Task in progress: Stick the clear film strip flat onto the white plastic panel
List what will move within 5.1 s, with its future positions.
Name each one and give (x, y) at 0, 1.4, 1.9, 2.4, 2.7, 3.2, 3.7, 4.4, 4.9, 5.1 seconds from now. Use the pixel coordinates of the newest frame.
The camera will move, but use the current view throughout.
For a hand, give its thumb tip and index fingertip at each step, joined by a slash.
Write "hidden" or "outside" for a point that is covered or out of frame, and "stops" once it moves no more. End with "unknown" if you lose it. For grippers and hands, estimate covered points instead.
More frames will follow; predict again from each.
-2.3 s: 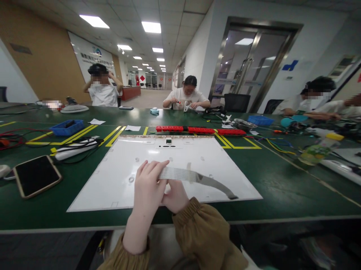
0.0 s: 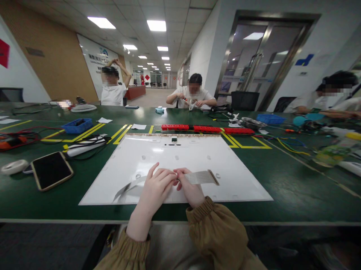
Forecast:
silver-grey flat ribbon strip: (169, 175) (162, 173) (162, 173) (163, 175) (163, 176) (163, 175) (156, 164) (159, 159) stops
left hand: (174, 179)/(178, 180) (168, 174)/(170, 173) (170, 175)/(171, 176) (170, 176)/(170, 178) (170, 176)/(171, 177) (169, 176)/(170, 179) (159, 155)/(158, 158) (159, 153)/(159, 155) (157, 158)/(159, 158) (159, 158)/(160, 157)
right hand: (179, 170)/(174, 173) (173, 176)/(165, 175) (172, 178)/(165, 176) (173, 179)/(167, 176) (175, 179)/(167, 177) (174, 180)/(166, 178) (167, 166)/(159, 165) (161, 155)/(165, 166) (164, 156)/(165, 158) (165, 155)/(166, 157)

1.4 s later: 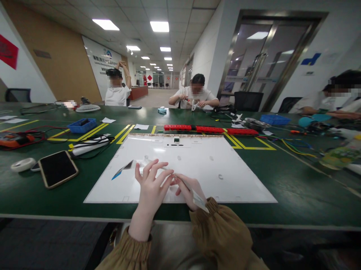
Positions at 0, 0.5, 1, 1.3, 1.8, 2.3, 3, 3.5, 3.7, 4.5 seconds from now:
silver-grey flat ribbon strip: (165, 173) (165, 173) (166, 175) (166, 176) (166, 175) (159, 164) (161, 159) stops
left hand: (171, 174)/(173, 173) (173, 175)/(174, 176) (172, 176)/(172, 178) (173, 176)/(173, 177) (171, 176)/(173, 179) (162, 155)/(161, 158) (161, 153)/(161, 156) (160, 158)/(162, 158) (162, 158)/(163, 157) (158, 157)/(162, 157)
right hand: (176, 176)/(168, 175) (175, 178)/(168, 176) (176, 179)/(170, 176) (178, 179)/(170, 177) (177, 180)/(169, 178) (170, 166)/(162, 165) (164, 155)/(168, 166) (167, 156)/(168, 158) (167, 155)/(169, 157) (169, 159)/(166, 159)

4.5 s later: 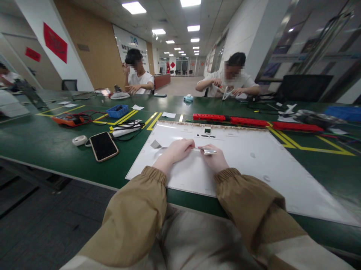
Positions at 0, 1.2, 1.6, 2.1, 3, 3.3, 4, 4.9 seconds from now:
silver-grey flat ribbon strip: (195, 149) (196, 149) (196, 150) (197, 151) (197, 156) (197, 157) (198, 156) (199, 159)
left hand: (190, 147)/(194, 148) (191, 148)/(196, 149) (192, 149)/(197, 151) (193, 152)/(195, 154) (195, 152)/(196, 153) (195, 155)/(196, 151) (196, 157)/(200, 145) (196, 152)/(194, 154)
right hand: (202, 150)/(198, 150) (204, 151)/(203, 150) (205, 151)/(203, 151) (206, 151)/(204, 151) (205, 160)/(203, 158) (206, 159)/(202, 158) (214, 159)/(205, 157) (213, 159)/(204, 157)

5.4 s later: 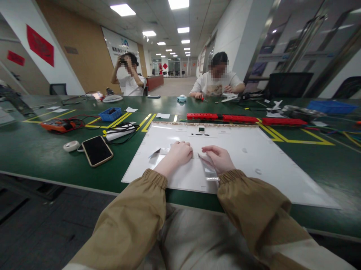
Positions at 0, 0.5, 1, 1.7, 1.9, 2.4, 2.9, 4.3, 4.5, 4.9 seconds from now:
silver-grey flat ribbon strip: (194, 156) (192, 155) (190, 155) (182, 154) (181, 154) (179, 155) (178, 155) (185, 154) (186, 155) (188, 157)
left hand: (191, 152)/(189, 155) (189, 151)/(192, 153) (188, 152)/(192, 148) (182, 152)/(176, 139) (178, 153)/(168, 142) unknown
right hand: (208, 152)/(200, 150) (200, 157)/(194, 150) (188, 161)/(191, 141) (183, 163)/(186, 142) (184, 162)/(185, 145) (183, 159)/(185, 146) (181, 157)/(185, 146) unknown

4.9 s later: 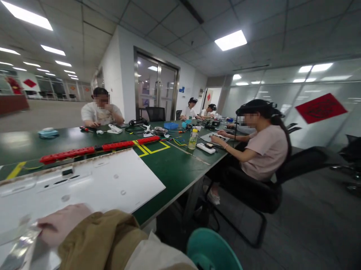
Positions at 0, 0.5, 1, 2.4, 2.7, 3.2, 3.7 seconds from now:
silver-grey flat ribbon strip: (14, 234) (9, 231) (20, 228) (23, 225) outside (15, 229) (14, 230)
right hand: (34, 235)/(34, 224) (45, 228)/(39, 226) (47, 224)/(38, 225) (56, 226)/(39, 224) (44, 240)/(33, 224) (53, 229)/(36, 225) (48, 223)/(38, 220)

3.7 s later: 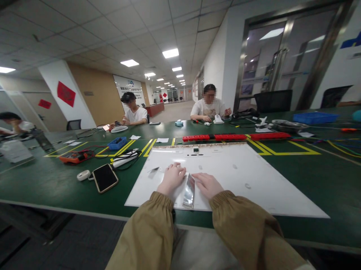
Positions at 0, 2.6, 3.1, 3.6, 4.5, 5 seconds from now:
silver-grey flat ribbon strip: (184, 175) (170, 177) (188, 162) (195, 178) (209, 167) (217, 172)
right hand: (198, 182)/(192, 176) (182, 175)/(191, 187) (211, 159)/(206, 173) (238, 202)/(224, 200) (194, 185)/(189, 174) (211, 180)/(204, 172)

